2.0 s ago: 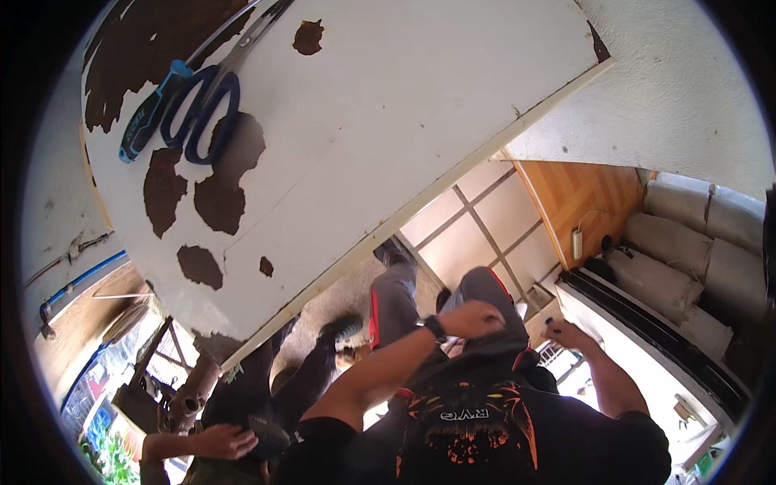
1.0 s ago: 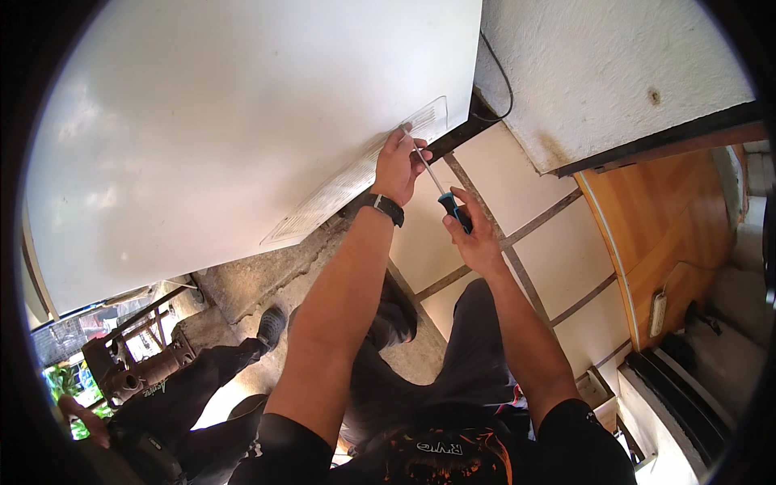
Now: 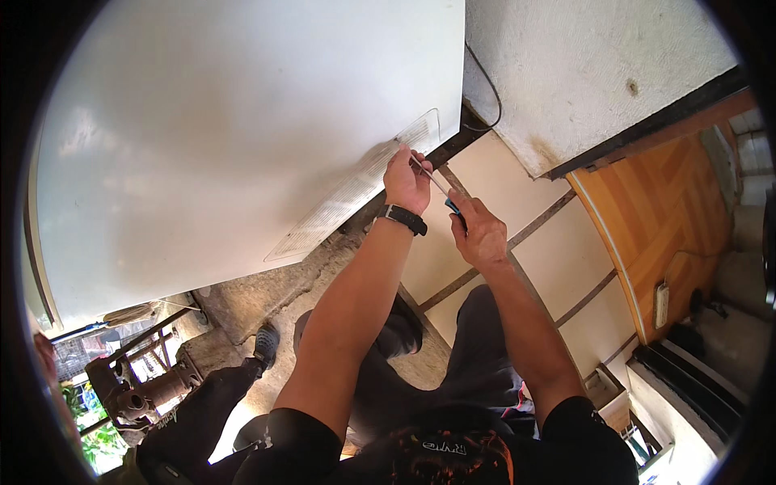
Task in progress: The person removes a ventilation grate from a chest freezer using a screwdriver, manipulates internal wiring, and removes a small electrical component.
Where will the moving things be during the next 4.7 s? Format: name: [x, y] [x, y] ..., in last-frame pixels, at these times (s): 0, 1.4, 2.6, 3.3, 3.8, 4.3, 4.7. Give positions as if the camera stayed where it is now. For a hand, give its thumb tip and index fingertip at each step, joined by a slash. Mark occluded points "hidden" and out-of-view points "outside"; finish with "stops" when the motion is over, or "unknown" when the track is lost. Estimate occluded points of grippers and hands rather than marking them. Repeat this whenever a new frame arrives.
blue and black screwdriver: [446, 196] [449, 203] [449, 209] [441, 197] [439, 189] [441, 202] [390, 264]
left hand: [403, 147]/[406, 152] [404, 144]/[410, 148] [408, 130]/[415, 135] [409, 132]/[410, 136] [380, 91]/[382, 95] [355, 167]/[359, 169] [352, 214]/[360, 211]
right hand: [457, 210]/[453, 195] [462, 233]/[472, 211] [461, 212]/[449, 208] [439, 215]/[453, 201] [438, 209]/[445, 208] [413, 228]/[412, 235] [398, 277]/[396, 284]

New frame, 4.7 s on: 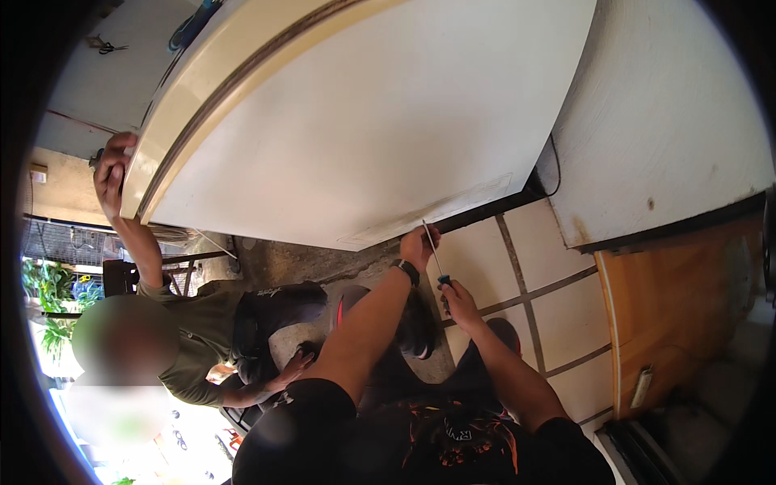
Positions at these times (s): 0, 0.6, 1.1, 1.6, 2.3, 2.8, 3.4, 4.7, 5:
blue and black screwdriver: [441, 274] [392, 275] [392, 278] [388, 277] [391, 277] [391, 276] [388, 280] [452, 216] [462, 220]
left hand: [424, 226]/[430, 226] [376, 221]/[381, 218] [376, 223]/[380, 220] [376, 223]/[380, 225] [378, 222]/[382, 226] [369, 222]/[376, 222] [368, 221]/[373, 221] [362, 223]/[369, 229] [369, 222]/[373, 231]
right hand: [444, 286]/[440, 291] [392, 284]/[392, 290] [397, 282]/[386, 286] [397, 289]/[389, 289] [396, 291]/[402, 286] [392, 291]/[395, 286] [385, 282]/[388, 283] [448, 192]/[456, 200] [455, 195]/[462, 205]

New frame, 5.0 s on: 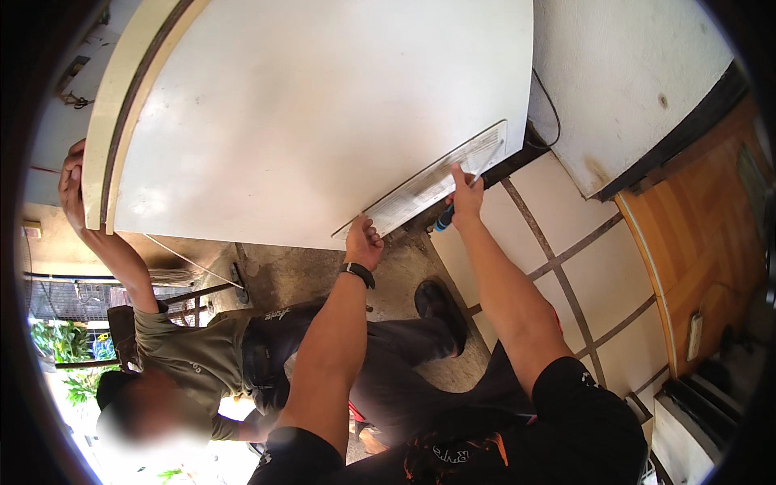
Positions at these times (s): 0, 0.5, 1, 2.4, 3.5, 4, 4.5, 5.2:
blue and black screwdriver: [467, 188] [468, 174] [523, 218] [594, 256] stops
white slatted ventilation grate: [423, 188] [433, 195] [466, 220] [519, 226] stops
left hand: [366, 212]/[371, 221] [370, 222]/[373, 229] [401, 239]/[402, 249] [498, 251]/[505, 246] [394, 181]/[393, 183] [392, 179]/[393, 180] [381, 179]/[382, 179] [376, 175]/[392, 179]
right hand: [453, 163]/[464, 174] [454, 168]/[469, 172] [509, 206]/[518, 204] [593, 275]/[602, 259] stops

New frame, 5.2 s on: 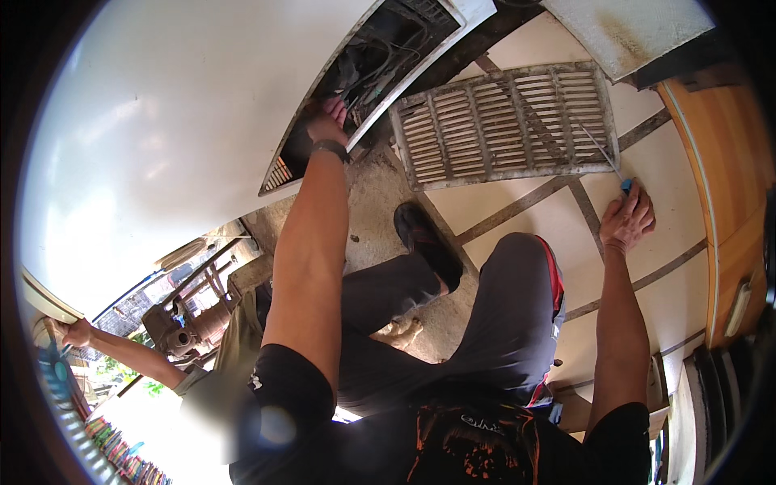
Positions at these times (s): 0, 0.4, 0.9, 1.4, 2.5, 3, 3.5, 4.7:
left hand: [303, 100]/[329, 95] [308, 104]/[323, 94] [297, 101]/[322, 91] [313, 99]/[328, 91] [375, 50]/[373, 42] [376, 50]/[374, 42] [380, 50]/[376, 40] [297, 124]/[303, 128]

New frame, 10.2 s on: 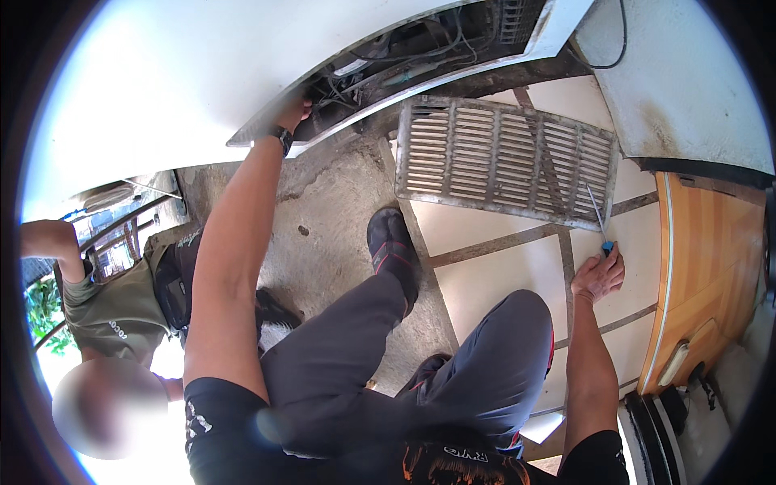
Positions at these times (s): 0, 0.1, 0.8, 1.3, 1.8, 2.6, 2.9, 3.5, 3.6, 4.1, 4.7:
left hand: [298, 78]/[305, 86] [297, 76]/[305, 90] [305, 87]/[312, 86] [285, 80]/[290, 97] [281, 88]/[286, 93] [281, 86]/[285, 91] [284, 87]/[291, 93] [288, 90]/[293, 91] stops

